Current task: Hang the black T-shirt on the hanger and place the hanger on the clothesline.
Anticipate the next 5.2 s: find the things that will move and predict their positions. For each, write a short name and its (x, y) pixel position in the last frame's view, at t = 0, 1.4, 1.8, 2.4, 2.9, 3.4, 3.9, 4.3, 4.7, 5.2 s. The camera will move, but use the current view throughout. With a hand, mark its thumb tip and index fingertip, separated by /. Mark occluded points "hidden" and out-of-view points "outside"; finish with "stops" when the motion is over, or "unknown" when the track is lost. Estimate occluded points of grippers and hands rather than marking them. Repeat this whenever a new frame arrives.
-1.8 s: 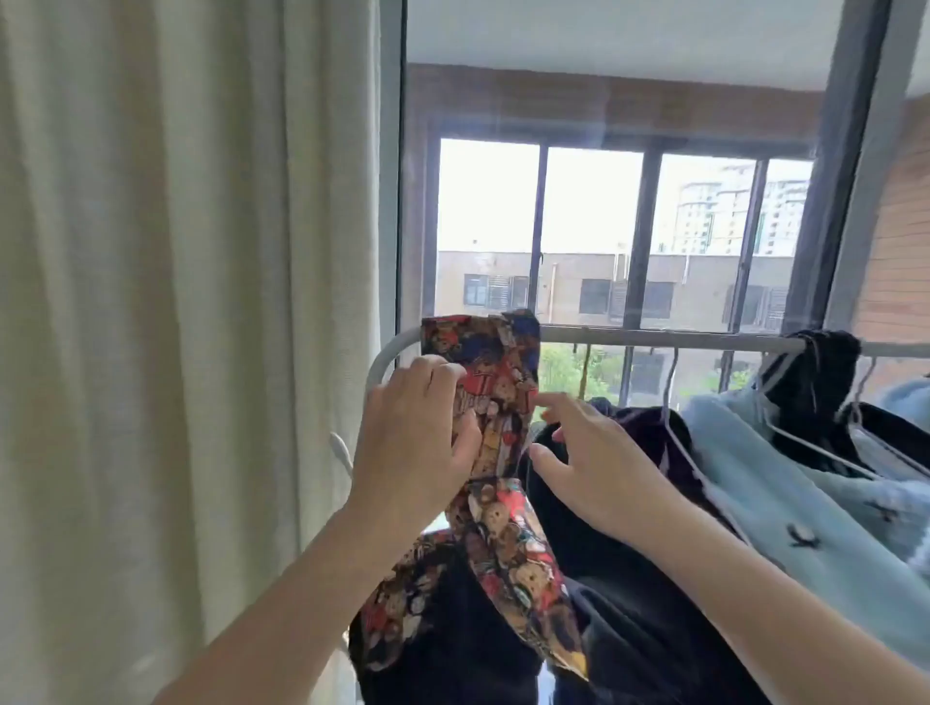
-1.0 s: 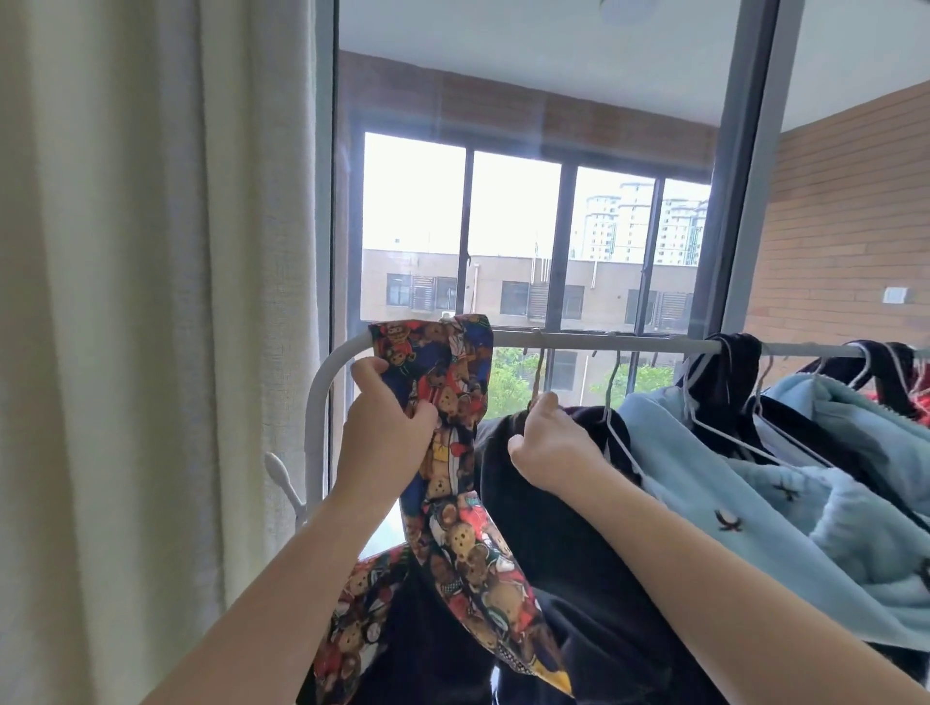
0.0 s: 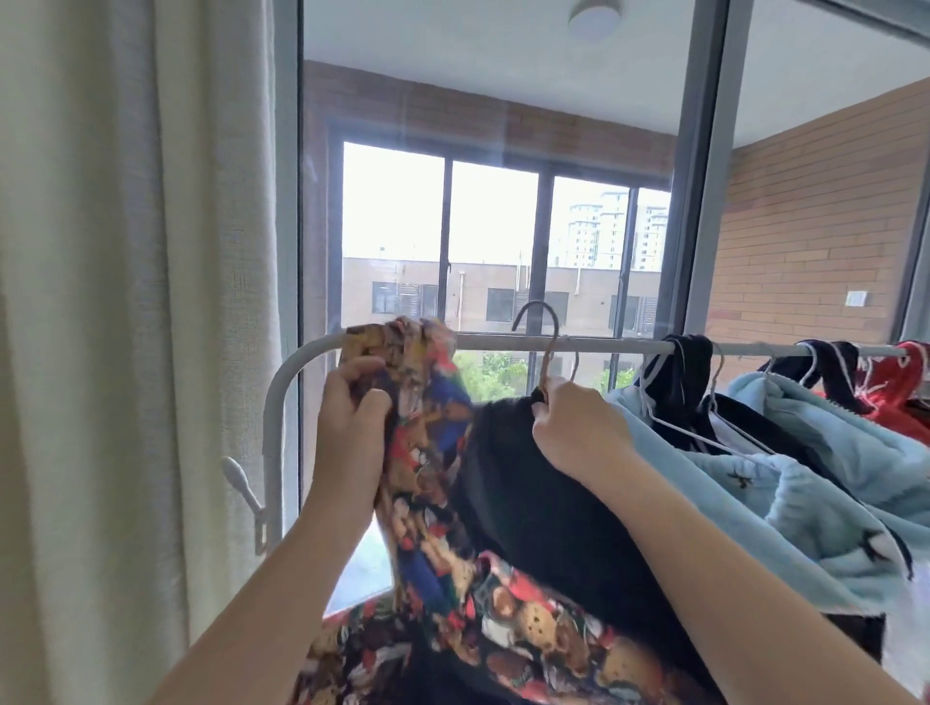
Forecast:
black shirt with patterned sleeve on hanger: (545, 538) (570, 680) (587, 679) (586, 666) (579, 671) (580, 657) (596, 647) (627, 654) (637, 678) outside
left hand: (385, 390)/(388, 360) (430, 439)/(394, 442) (420, 448)/(413, 442) (458, 469)/(430, 468) (444, 491)/(420, 493) (369, 509)/(355, 485) (343, 545)/(340, 573) (386, 656)/outside (460, 548)/(434, 500) (381, 500)/(384, 503)
right hand: (542, 401)/(541, 399) (560, 459)/(547, 483) (581, 456)/(580, 487) (558, 450)/(549, 474) (551, 458)/(552, 486) (570, 448)/(573, 479) (620, 422)/(611, 440) (632, 428)/(628, 445) (614, 447)/(610, 477) (646, 459)/(636, 497)

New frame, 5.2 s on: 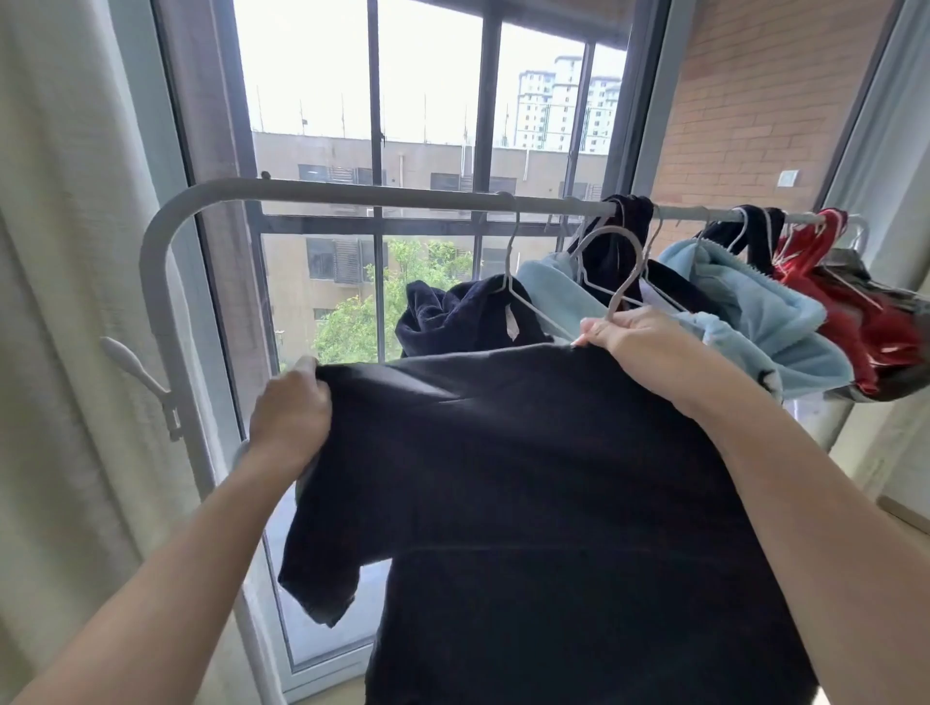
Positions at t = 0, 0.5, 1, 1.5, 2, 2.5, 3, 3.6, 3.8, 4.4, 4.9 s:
black shirt with patterned sleeve on hanger: (567, 531) (557, 532) (545, 523) (534, 514) (509, 535) (500, 558) (434, 607) (215, 662) (204, 661) (381, 618) (428, 554)
left hand: (309, 378)/(313, 382) (444, 424)/(406, 382) (394, 369)/(376, 357) (322, 302)/(324, 317) (371, 319)/(377, 317) (411, 365)/(407, 364) (434, 503)/(386, 514) (184, 440)/(178, 463) (109, 396)/(115, 424) (105, 459)/(35, 435) (167, 458)/(163, 422)
right hand: (580, 313)/(567, 351) (557, 306)/(525, 343) (571, 307)/(535, 331) (577, 329)/(576, 375) (562, 337)/(548, 362) (498, 363)/(476, 379) (366, 377)/(380, 401) (314, 354)/(326, 396) (283, 329)/(285, 375) (319, 315)/(318, 363) (399, 262)/(386, 313)

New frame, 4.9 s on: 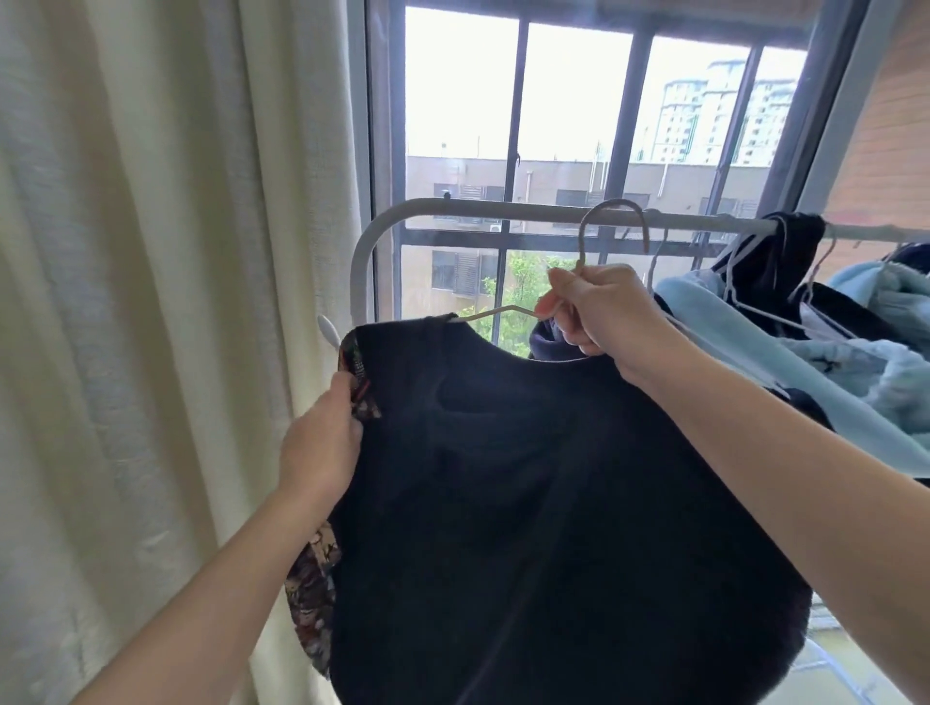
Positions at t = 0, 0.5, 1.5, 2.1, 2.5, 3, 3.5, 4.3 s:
black shirt with patterned sleeve on hanger: (552, 531) (542, 537) (563, 526) (551, 531) (531, 539) (411, 553) (436, 566) (473, 456)
left hand: (354, 411)/(354, 383) (330, 338)/(348, 350) (449, 361)/(460, 368) (472, 363)/(478, 373) (441, 373)/(446, 378) (395, 437)/(356, 438) (416, 412)/(411, 434) (449, 323)/(453, 324)
right hand: (556, 269)/(539, 312) (566, 285)/(565, 334) (584, 285)/(581, 331) (565, 309)/(563, 355) (559, 310)/(551, 352) (478, 363)/(487, 395) (453, 344)/(455, 370) (483, 257)/(478, 286)

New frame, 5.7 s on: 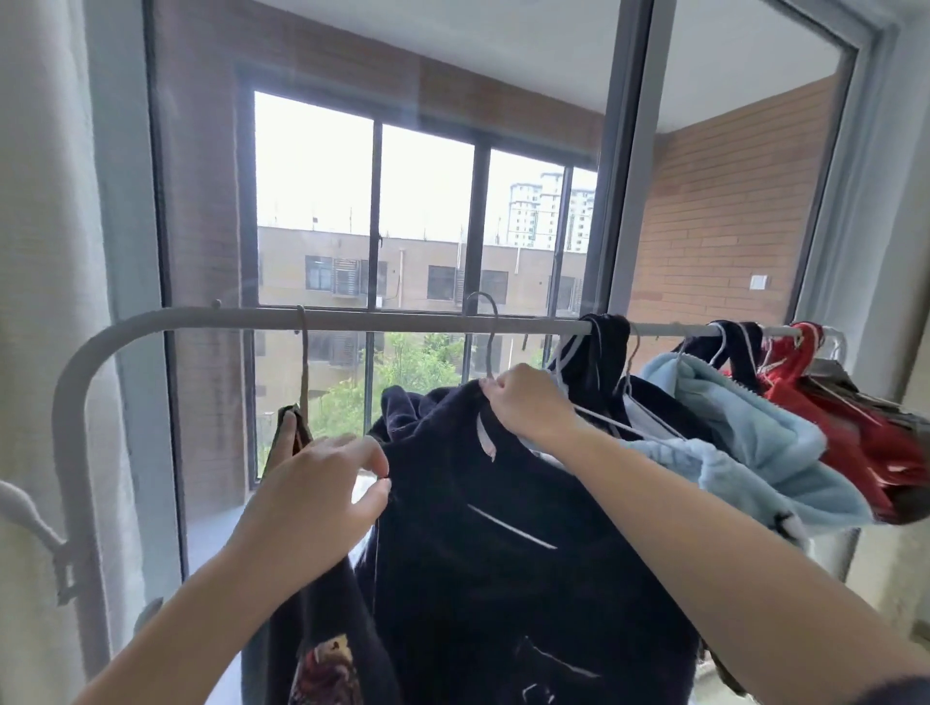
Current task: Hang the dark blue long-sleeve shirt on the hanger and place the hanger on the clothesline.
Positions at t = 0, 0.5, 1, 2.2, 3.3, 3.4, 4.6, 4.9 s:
dark blue long-sleeve shirt on hanger: (523, 567) outside outside outside outside outside outside outside
left hand: (392, 469)/(390, 469) (573, 518)/(541, 477) (604, 475)/(594, 480) (559, 468)/(538, 437) (607, 477)/(579, 475) (598, 468)/(576, 461) (489, 440)/(465, 442) (496, 436)/(467, 437)
right hand: (485, 375)/(506, 410) (614, 424)/(619, 459) (714, 502)/(733, 541) (825, 442)/(838, 488) (775, 421)/(779, 462) (761, 417)/(768, 463) (904, 523)/(879, 534) (902, 522)/outside

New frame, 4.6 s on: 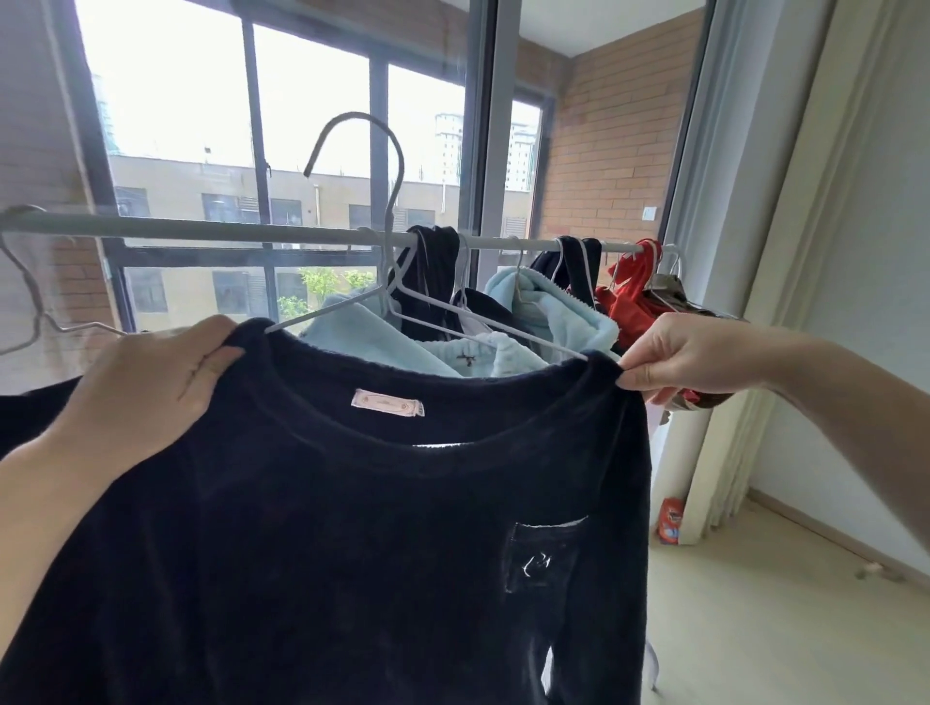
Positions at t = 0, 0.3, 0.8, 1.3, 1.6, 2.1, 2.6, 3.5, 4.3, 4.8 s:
dark blue long-sleeve shirt on hanger: (356, 552) (356, 551) (389, 569) (399, 587) (442, 583) (471, 582) (396, 531) (329, 491) (275, 541) (275, 541)
light blue fleece pajamas on hanger: (407, 352) (407, 352) (407, 352) (407, 352) (407, 352) (407, 352) (407, 352) (407, 352) (342, 374) (350, 382)
left hand: (237, 335)/(231, 344) (240, 330)/(230, 338) (273, 379)/(267, 386) (309, 386)/(302, 405) (259, 388)/(271, 420) (315, 375)/(311, 404) (237, 338)/(252, 365) (156, 257)/(167, 246) (245, 223)/(230, 228) (242, 221)/(229, 228)
right hand: (615, 380)/(601, 393) (615, 380)/(648, 404) (574, 379)/(602, 398) (439, 349)/(470, 390) (432, 328)/(465, 372) (397, 317)/(425, 358) (311, 289)/(334, 326) (271, 325)/(274, 342) (373, 307)/(377, 322) (395, 281)/(404, 301)

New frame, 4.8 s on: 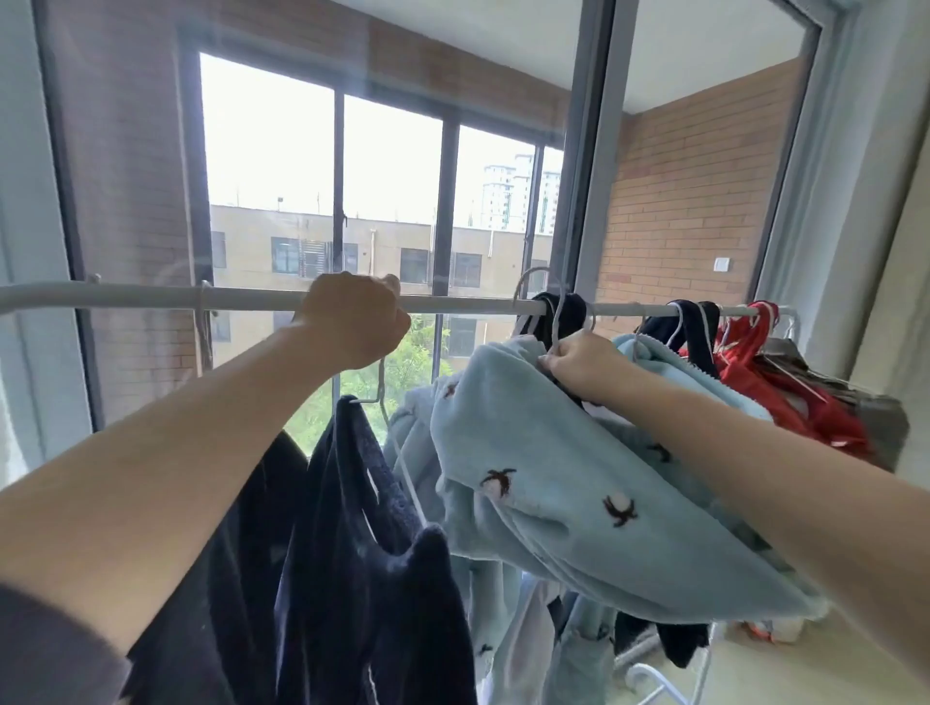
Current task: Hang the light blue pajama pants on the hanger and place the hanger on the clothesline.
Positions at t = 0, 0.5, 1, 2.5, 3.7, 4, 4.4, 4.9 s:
light blue fleece pajamas on hanger: (574, 509) (831, 636) outside outside outside outside outside outside
left hand: (396, 294)/(380, 299) (549, 435)/(559, 369) (760, 556)/(801, 530) (623, 389)/(640, 421) (583, 460)/(618, 462) (720, 504)/(693, 488) (652, 445)/(642, 458) (584, 502)/(581, 516)
right hand: (539, 357)/(550, 379) (709, 443)/(723, 474) (839, 488)/(866, 524) (846, 450)/(848, 486) (863, 431)/(879, 470) (852, 412)/(860, 448) (840, 423)/(856, 460) (850, 403)/(851, 435)

